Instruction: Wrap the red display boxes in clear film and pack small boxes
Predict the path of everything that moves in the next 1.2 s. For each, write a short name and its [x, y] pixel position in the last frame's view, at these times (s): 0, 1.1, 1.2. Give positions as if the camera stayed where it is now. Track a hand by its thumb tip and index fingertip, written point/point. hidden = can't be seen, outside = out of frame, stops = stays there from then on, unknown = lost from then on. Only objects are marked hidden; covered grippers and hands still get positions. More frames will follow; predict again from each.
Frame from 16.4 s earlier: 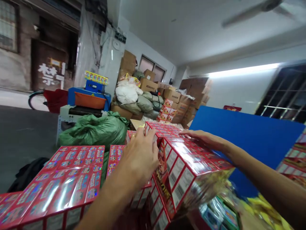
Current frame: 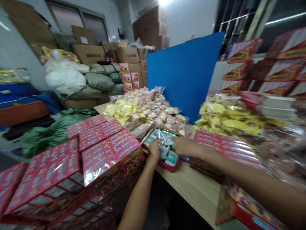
clear plastic film sheet: [165, 142] [187, 115] [202, 106]
left hand: [164, 145]/[161, 142] [156, 120]/[155, 120] [168, 113]/[166, 112]

